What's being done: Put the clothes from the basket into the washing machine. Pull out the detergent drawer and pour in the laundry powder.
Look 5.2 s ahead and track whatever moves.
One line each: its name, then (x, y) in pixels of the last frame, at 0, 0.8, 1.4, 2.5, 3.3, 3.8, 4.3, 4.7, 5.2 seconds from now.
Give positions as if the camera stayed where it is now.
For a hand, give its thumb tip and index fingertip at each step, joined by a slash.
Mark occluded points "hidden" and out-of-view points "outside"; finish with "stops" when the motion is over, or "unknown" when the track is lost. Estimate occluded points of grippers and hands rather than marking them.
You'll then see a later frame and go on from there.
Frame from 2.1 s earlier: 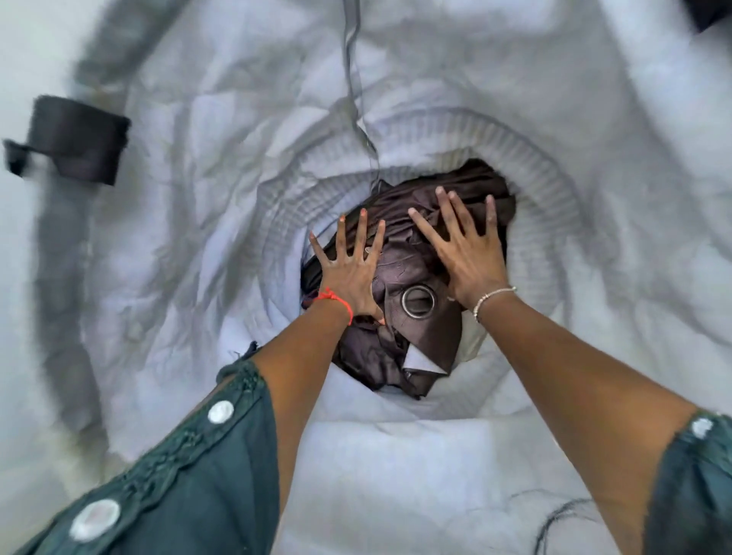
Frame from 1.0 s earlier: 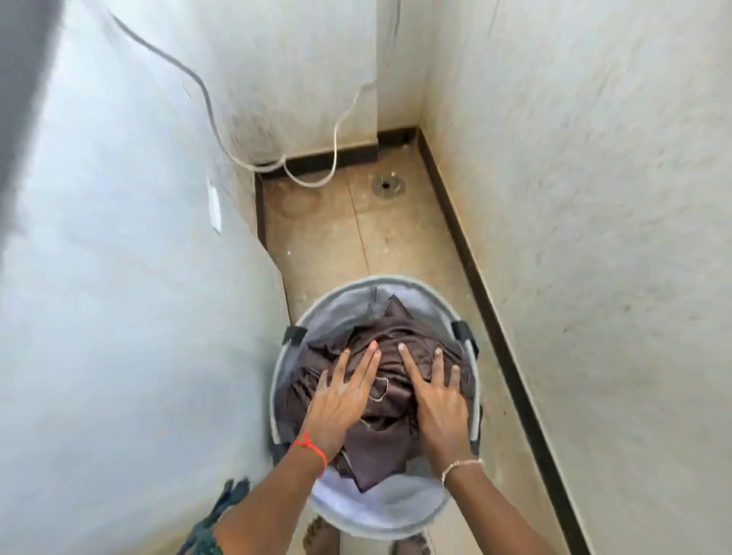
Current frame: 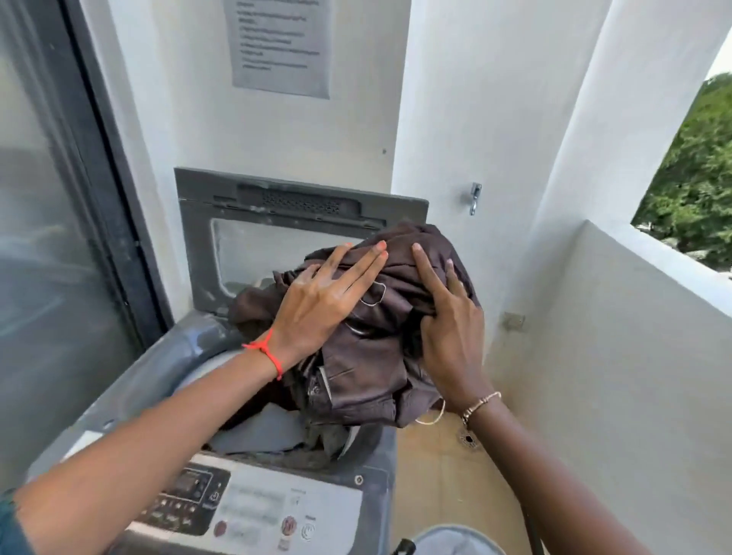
dark brown cloth: (366, 332) (244, 399) (252, 431) (267, 416) stops
left hand: (330, 282)/(376, 249) (243, 372)/(273, 355) (253, 431)/(281, 371) (275, 328)/(275, 348) (273, 347)/(267, 359) (277, 344)/(274, 361) (436, 300)/(439, 323) (719, 305)/(720, 336) outside
right hand: (438, 322)/(414, 243) (301, 411)/(291, 357) (285, 426)/(298, 381) (303, 337)/(307, 354) (304, 355)/(309, 369) (310, 364)/(311, 373) (511, 366)/(498, 361) outside outside

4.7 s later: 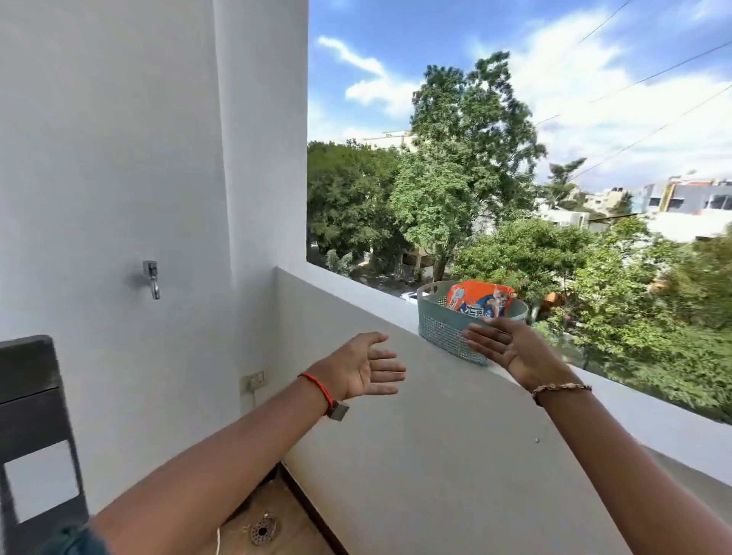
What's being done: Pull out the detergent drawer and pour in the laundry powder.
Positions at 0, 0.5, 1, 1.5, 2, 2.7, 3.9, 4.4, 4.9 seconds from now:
orange laundry powder packet: (480, 302) (478, 306) (466, 293) (341, 282) outside outside outside outside (243, 337)
left hand: (388, 339)/(397, 359) (445, 273)/(452, 287) (391, 272)/(396, 284) (304, 278)/(296, 277) outside outside outside outside (165, 359)/(175, 346)
right hand: (486, 323)/(478, 326) (489, 298)/(503, 280) (484, 264)/(483, 265) (359, 232)/(363, 226) outside outside outside outside (223, 386)/(230, 381)

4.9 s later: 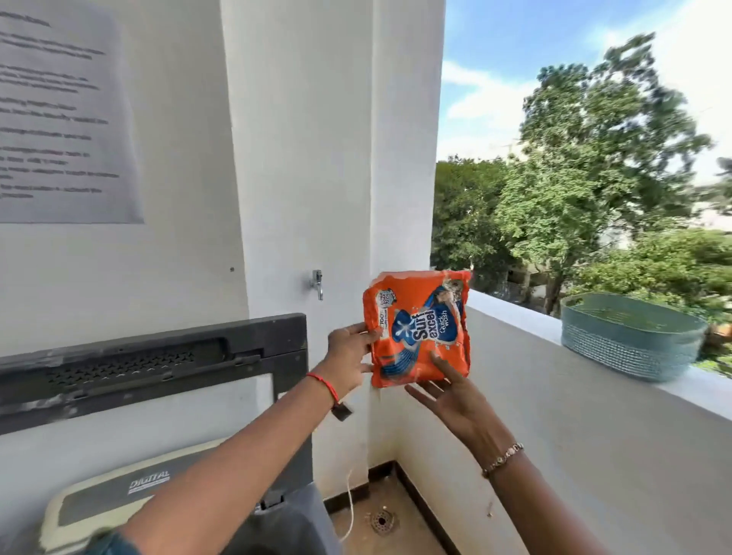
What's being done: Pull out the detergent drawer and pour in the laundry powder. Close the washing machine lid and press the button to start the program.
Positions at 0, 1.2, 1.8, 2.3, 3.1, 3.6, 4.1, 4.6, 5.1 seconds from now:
orange laundry powder packet: (419, 327) (610, 316) (602, 307) (602, 307) hidden hidden hidden hidden hidden
left hand: (384, 334)/(384, 327) (597, 300)/(606, 300) (537, 315)/(534, 317) (349, 440)/(297, 411) outside outside outside outside (66, 390)/(44, 327)
right hand: (426, 357)/(424, 356) (685, 321)/(684, 329) (589, 324)/(586, 317) (346, 445)/(345, 433) outside (210, 548)/(210, 550) (223, 540)/(212, 546) (195, 502)/(196, 510) (160, 350)/(172, 321)

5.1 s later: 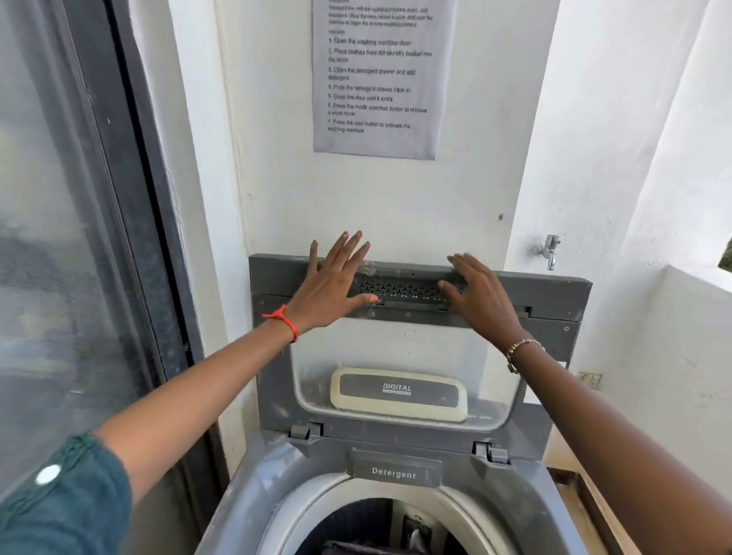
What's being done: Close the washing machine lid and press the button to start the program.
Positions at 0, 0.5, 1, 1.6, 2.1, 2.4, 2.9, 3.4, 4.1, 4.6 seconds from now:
washing machine lid: (406, 352) (409, 356) (422, 407) outside outside stops
left hand: (375, 297)/(365, 243) (344, 281)/(357, 258) (316, 372)/(340, 340) outside outside outside outside outside outside outside
right hand: (442, 283)/(450, 258) (458, 291)/(453, 272) (472, 399)/(468, 361) outside outside outside outside outside outside outside

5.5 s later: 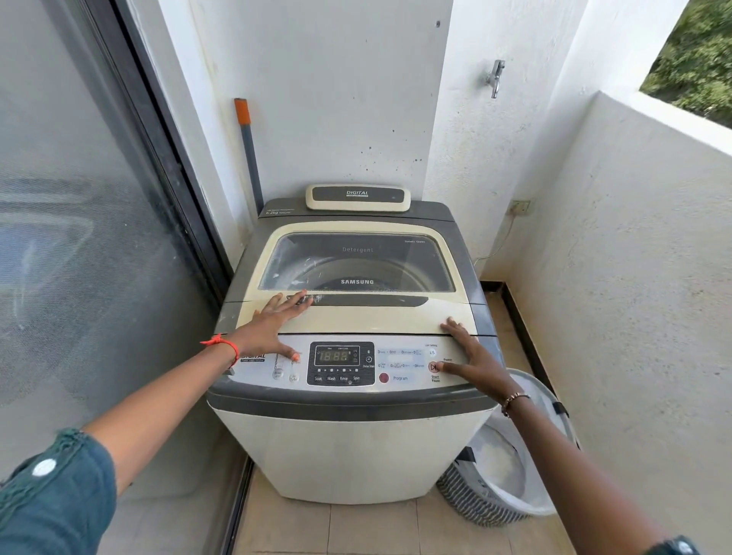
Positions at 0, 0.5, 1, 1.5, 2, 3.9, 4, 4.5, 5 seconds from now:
left hand: (302, 361)/(310, 295) (301, 360)/(310, 295) (301, 360)/(311, 297) (309, 362)/(313, 297) (325, 330)/(337, 323) (324, 334)/(340, 322) (324, 331)/(339, 319) (327, 333)/(336, 313) (314, 334)/(325, 308)
right hand: (434, 365)/(440, 324) (425, 362)/(441, 323) (325, 376)/(371, 320) (330, 373)/(372, 318) (345, 337)/(346, 317) (361, 332)/(352, 319) (359, 334)/(351, 319) (358, 341)/(349, 318) (429, 371)/(429, 340)

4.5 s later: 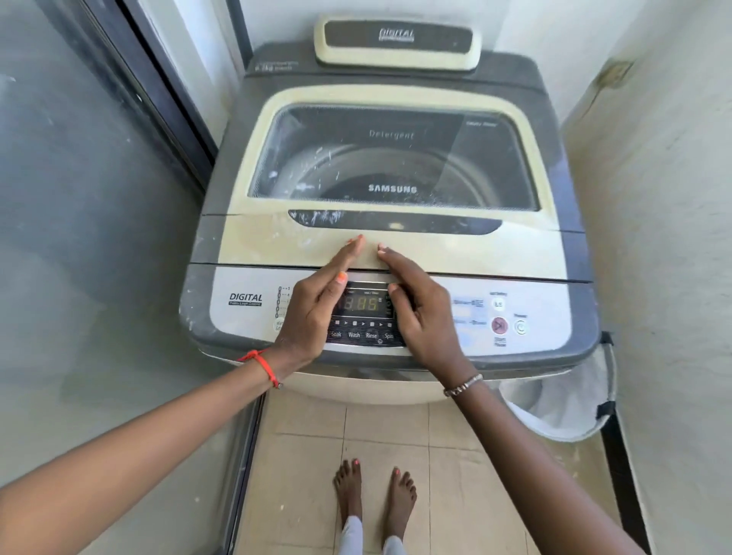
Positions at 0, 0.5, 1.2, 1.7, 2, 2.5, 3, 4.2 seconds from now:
left hand: (349, 274)/(362, 243) (330, 279)/(346, 238) (326, 276)/(341, 238) (336, 280)/(332, 229) (333, 282)/(322, 226) (330, 288)/(315, 228) (333, 290)/(315, 227) (325, 256)/(294, 188)
right hand: (395, 286)/(381, 251) (491, 331)/(497, 287) (497, 321)/(516, 285) (493, 324)/(517, 276) (494, 324)/(524, 276) (494, 323)/(520, 279) (495, 324)/(519, 282) (460, 250)/(487, 201)

